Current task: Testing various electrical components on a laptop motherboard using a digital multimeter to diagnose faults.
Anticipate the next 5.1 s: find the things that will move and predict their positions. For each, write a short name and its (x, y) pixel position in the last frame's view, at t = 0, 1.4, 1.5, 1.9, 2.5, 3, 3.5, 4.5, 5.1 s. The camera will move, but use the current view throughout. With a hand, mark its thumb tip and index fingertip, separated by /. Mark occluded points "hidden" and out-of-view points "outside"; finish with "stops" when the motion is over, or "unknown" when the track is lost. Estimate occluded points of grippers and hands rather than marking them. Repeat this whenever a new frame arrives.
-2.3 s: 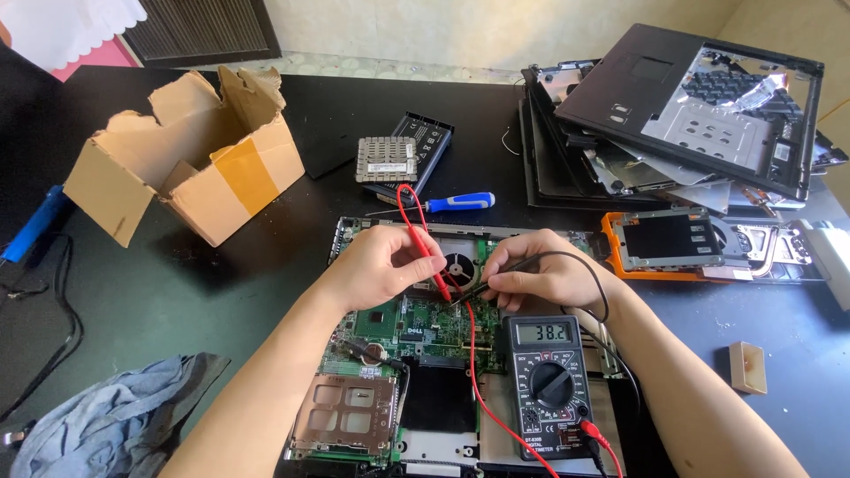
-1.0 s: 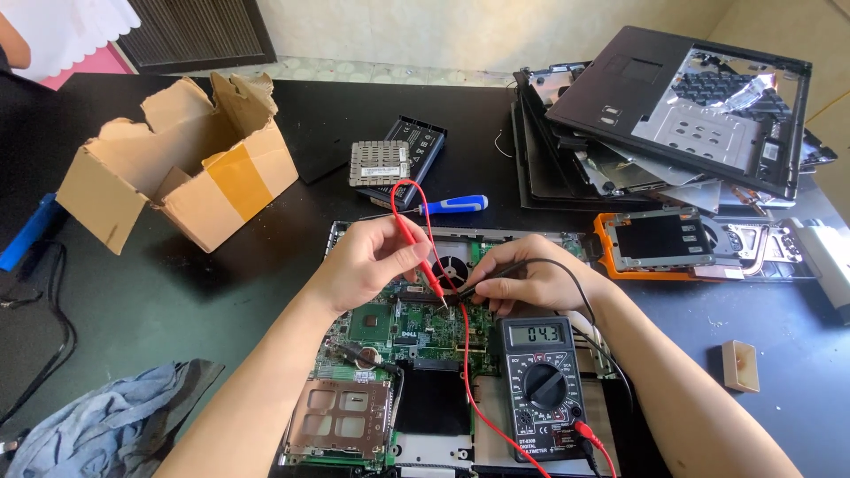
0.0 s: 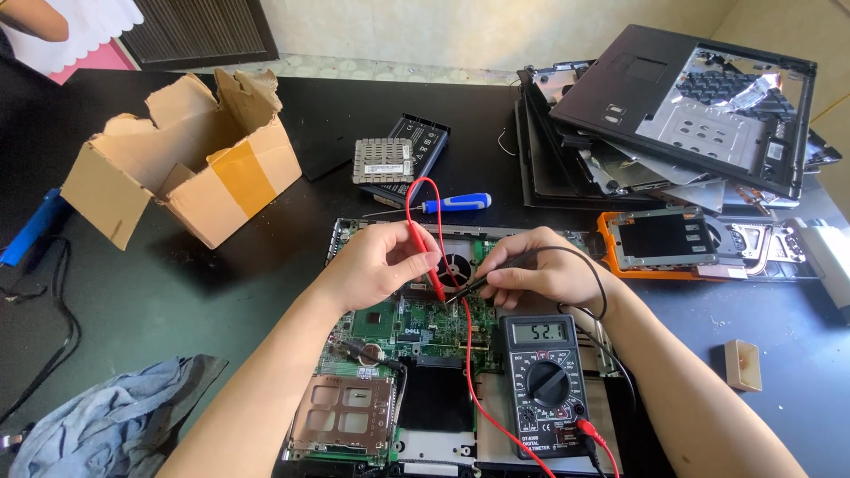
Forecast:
left hand: (438, 254)/(443, 253) (439, 252)/(441, 251) (439, 254)/(444, 253) (439, 251)/(444, 252) (439, 250)/(441, 252) (439, 256)/(441, 252) (442, 271)/(442, 255) stops

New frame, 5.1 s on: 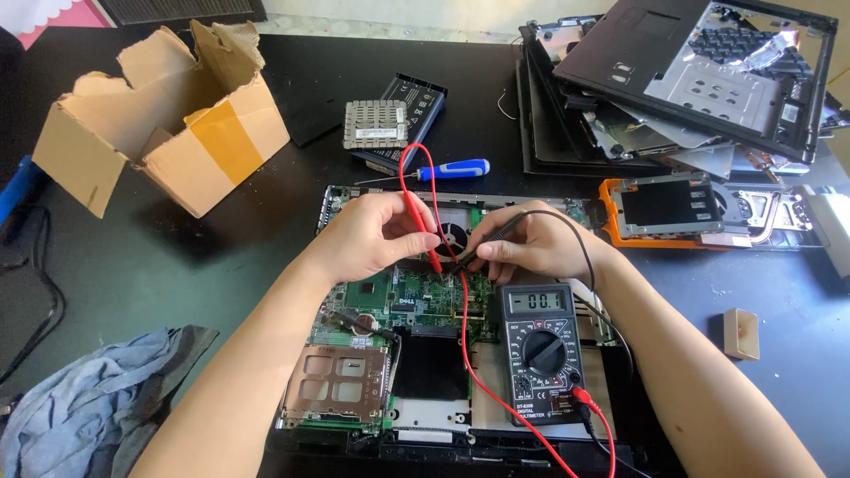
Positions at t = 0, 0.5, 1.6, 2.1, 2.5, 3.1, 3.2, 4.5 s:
right hand: (475, 251)/(465, 252) (474, 252)/(463, 253) (477, 240)/(467, 246) (478, 240)/(468, 247) (478, 238)/(468, 245) (478, 239)/(468, 245) (477, 239)/(465, 243) (489, 229)/(476, 235)

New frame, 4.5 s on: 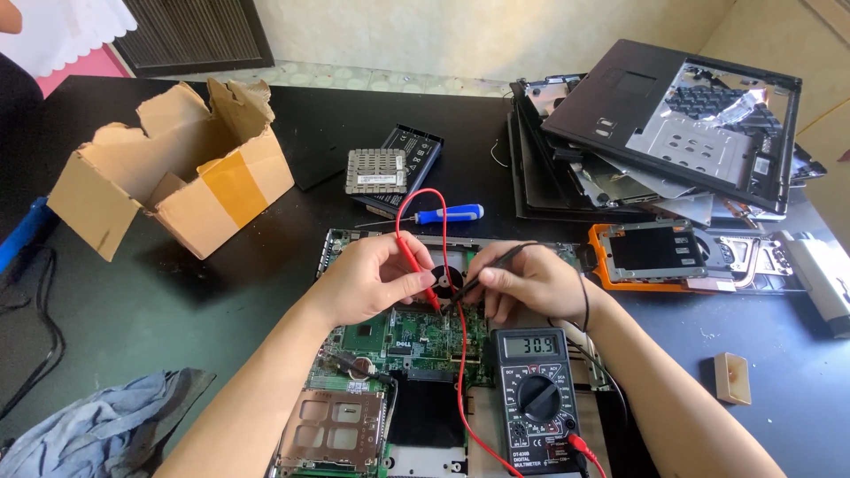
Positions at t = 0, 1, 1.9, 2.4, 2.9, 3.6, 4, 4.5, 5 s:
red multimeter probe: (418, 275) (413, 252) (403, 284) (408, 290) (408, 292) (298, 233) (247, 191) (410, 283) (413, 278)
left hand: (430, 280)/(431, 268) (416, 256)/(427, 244) (434, 289)/(413, 288) (436, 298)/(431, 296) (435, 295)/(437, 294) (238, 204)/(258, 230) (238, 176)/(297, 208) (431, 272)/(422, 293) (440, 296)/(429, 295)
right hand: (483, 273)/(471, 279) (483, 262)/(470, 265) (471, 292)/(456, 291) (469, 289)/(457, 290) (469, 291)/(457, 292) (480, 271)/(465, 277) (470, 289)/(456, 290) stops

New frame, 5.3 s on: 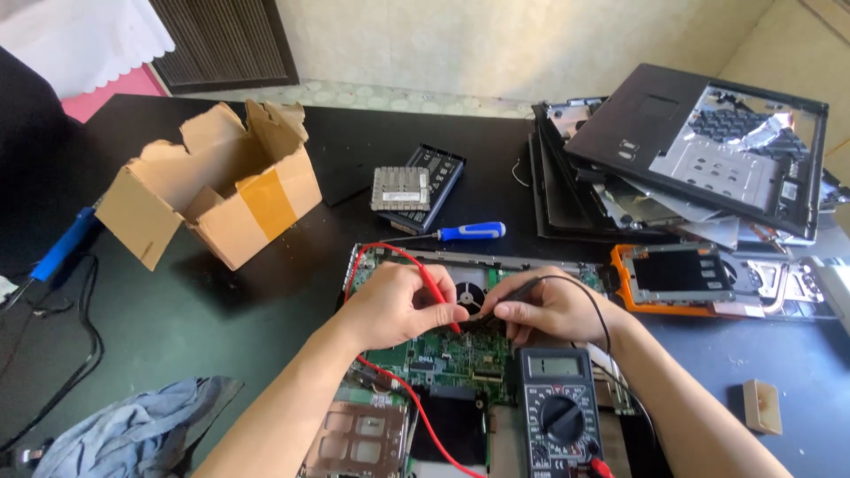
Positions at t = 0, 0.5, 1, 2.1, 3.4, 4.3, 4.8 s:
red multimeter probe: (440, 299) (442, 300) (439, 299) (438, 298) (461, 295) stops
black multimeter probe: (509, 300) (507, 301) (512, 297) (511, 297) (530, 275) stops
left hand: (467, 311)/(453, 311) (470, 311)/(455, 312) (466, 316)/(458, 308) (455, 321)/(463, 310) (461, 294)/(479, 292) stops
right hand: (491, 309)/(481, 307) (493, 307)/(483, 308) (496, 305)/(483, 306) (496, 300)/(485, 304) (513, 267)/(511, 291) (512, 262)/(511, 288) (516, 260)/(511, 287)

